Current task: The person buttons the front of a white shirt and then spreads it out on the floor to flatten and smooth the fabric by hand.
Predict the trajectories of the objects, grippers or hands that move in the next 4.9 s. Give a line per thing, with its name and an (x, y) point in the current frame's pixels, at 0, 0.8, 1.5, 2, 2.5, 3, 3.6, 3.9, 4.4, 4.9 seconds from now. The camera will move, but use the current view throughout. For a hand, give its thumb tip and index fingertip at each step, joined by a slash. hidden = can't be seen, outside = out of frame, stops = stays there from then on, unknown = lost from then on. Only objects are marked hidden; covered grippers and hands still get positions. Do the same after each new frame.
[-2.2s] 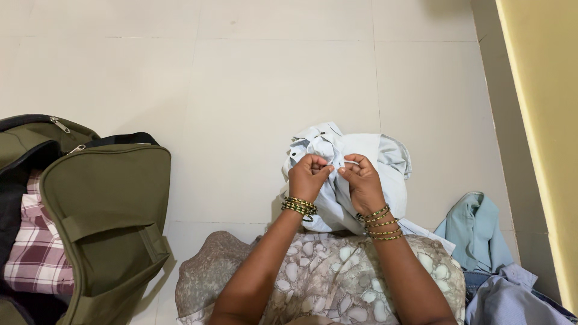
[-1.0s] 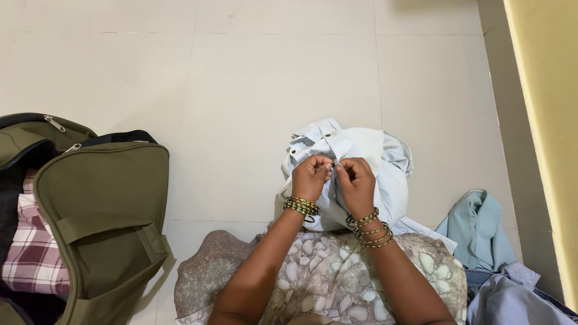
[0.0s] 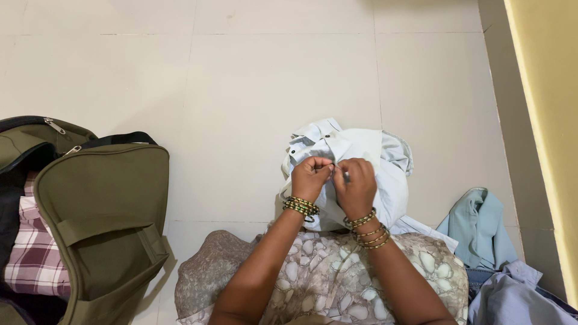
white button-up shirt: (348, 178) (348, 179) (348, 179) (348, 179) (348, 178) (348, 179) (347, 178) (345, 179) (343, 179) (361, 190)
left hand: (330, 166)/(330, 164) (327, 164)/(328, 162) (331, 166)/(329, 164) (328, 163)/(326, 165) (325, 163)/(322, 163) (323, 162)/(319, 159) (323, 164)/(313, 168) (323, 166)/(312, 169) (310, 179)/(303, 177) (295, 198)/(278, 189)
right hand: (340, 167)/(344, 167) (335, 169)/(334, 165) (335, 170)/(337, 169) (333, 170)/(337, 168) (331, 171)/(333, 170) (327, 172)/(329, 171) (333, 169)/(328, 171) (334, 167)/(329, 171) (329, 181)/(333, 172) (505, 197)/(482, 154)

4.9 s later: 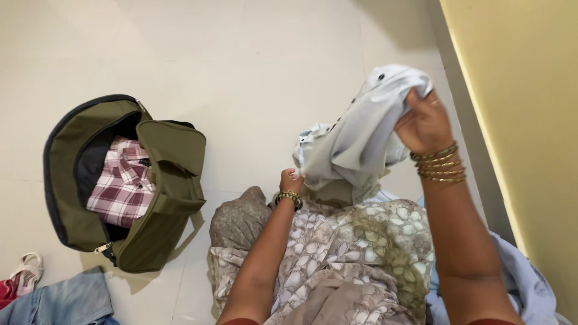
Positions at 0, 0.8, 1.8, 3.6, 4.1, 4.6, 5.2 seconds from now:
white button-up shirt: (352, 144) (433, 148) (317, 159) (357, 132) (348, 129) (338, 126) (434, 143)
left hand: (305, 175)/(292, 170) (305, 173)/(311, 164) (300, 113)/(310, 100) (265, 81)/(259, 69) unknown
right hand: (411, 91)/(401, 75) outside (339, 170)/(342, 150) (492, 87)/(497, 76) unknown

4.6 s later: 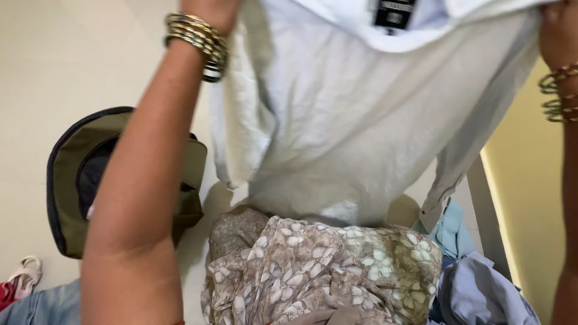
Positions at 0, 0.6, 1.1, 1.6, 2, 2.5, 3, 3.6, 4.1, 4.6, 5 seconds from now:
white button-up shirt: (352, 113) (453, 131) (366, 131) (345, 120) (337, 124) (337, 119) (334, 127) (325, 123) (331, 123) (323, 111) (320, 106)
left hand: (262, 12)/(257, 4) (399, 82)/(401, 79) (268, 151)/(265, 151) (293, 150)/(291, 139) (288, 168)/(269, 150) (315, 165)/(309, 150) (300, 183)/(306, 180) (270, 171)/(276, 167) (292, 143)/(288, 127) (300, 144)/(285, 124) (318, 145)/(308, 135)
right hand: (518, 17)/(532, 3) (479, 9)/outside (330, 79)/(334, 62) (370, 167)/(383, 152) (378, 161)/(395, 148) (393, 154)/(401, 156) (363, 187)/(360, 182) (412, 149)/(426, 159) (371, 157)/(392, 143) (394, 104)/(396, 96) (359, 152)/(357, 153)

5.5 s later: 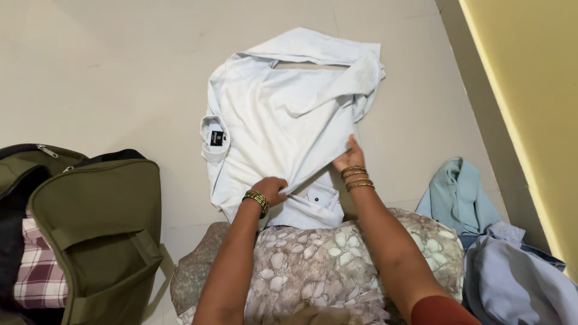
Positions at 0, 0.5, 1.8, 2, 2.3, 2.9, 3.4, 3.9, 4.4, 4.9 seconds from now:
white button-up shirt: (284, 122) (290, 138) (295, 125) (291, 128) (292, 131) (287, 128) (294, 113) (302, 112) (299, 116) (292, 120)
left hand: (283, 196)/(283, 191) (269, 201)/(262, 203) (235, 164)/(223, 147) (241, 167)/(233, 151) (245, 174)/(230, 160) (311, 98)/(313, 94) (350, 67)/(351, 67) (346, 59)/(342, 60) (331, 95)/(322, 75) (315, 93)/(301, 76)
right hand: (351, 135)/(343, 132) (404, 152)/(436, 143) (321, 174)/(342, 147) (322, 174)/(339, 150) (340, 178)/(350, 173) (362, 148)/(364, 147) (344, 159)/(351, 150) (347, 149)/(353, 138) (374, 132)/(388, 117) (397, 132)/(414, 118)

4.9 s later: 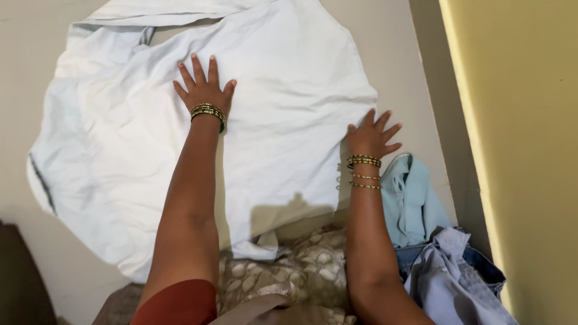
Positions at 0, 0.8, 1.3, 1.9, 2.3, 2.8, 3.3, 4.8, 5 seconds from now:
white button-up shirt: (208, 131) (222, 127) (231, 133) (226, 137) (222, 137) (223, 137) (213, 142) (258, 132) (255, 131)
left hand: (236, 82)/(214, 57) (282, 189)/(269, 165) (282, 172)/(272, 149) (292, 152)/(283, 129) (285, 139)/(272, 117) (303, 144)/(292, 112) (310, 158)/(300, 131) (185, 194)/(159, 181) (164, 205)/(139, 183)
right hand: (347, 127)/(367, 107) (287, 172)/(298, 150) (290, 162)/(295, 140) (297, 145)/(299, 126) (322, 124)/(328, 111) (331, 109)/(350, 88) (327, 135)/(342, 111) (276, 183)/(284, 156) (280, 183)/(288, 156)

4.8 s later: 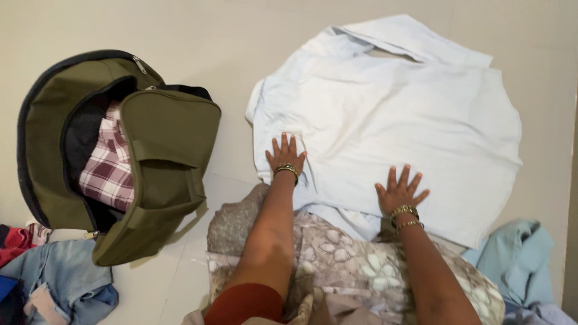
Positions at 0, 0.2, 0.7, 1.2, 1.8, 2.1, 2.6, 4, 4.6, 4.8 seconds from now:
white button-up shirt: (388, 135) (387, 133) (381, 130) (388, 118) (383, 124) (389, 126) (384, 126) (367, 136) (366, 142) (365, 144)
left hand: (308, 154)/(295, 135) (288, 153)/(280, 130) (268, 129)/(266, 126) (290, 133)/(285, 111) (296, 143)/(292, 122) (290, 141)/(279, 120) (330, 152)/(331, 131) (305, 203)/(302, 188) (303, 213)/(301, 189) (303, 211)/(300, 188)
right hand: (377, 184)/(393, 167) (379, 186)/(395, 169) (382, 168)/(390, 159) (285, 132)/(289, 117) (298, 148)/(299, 132) (326, 141)/(337, 122) (341, 152)/(346, 136) (389, 209)/(390, 202) (388, 208)/(390, 203) (380, 208)/(380, 203)

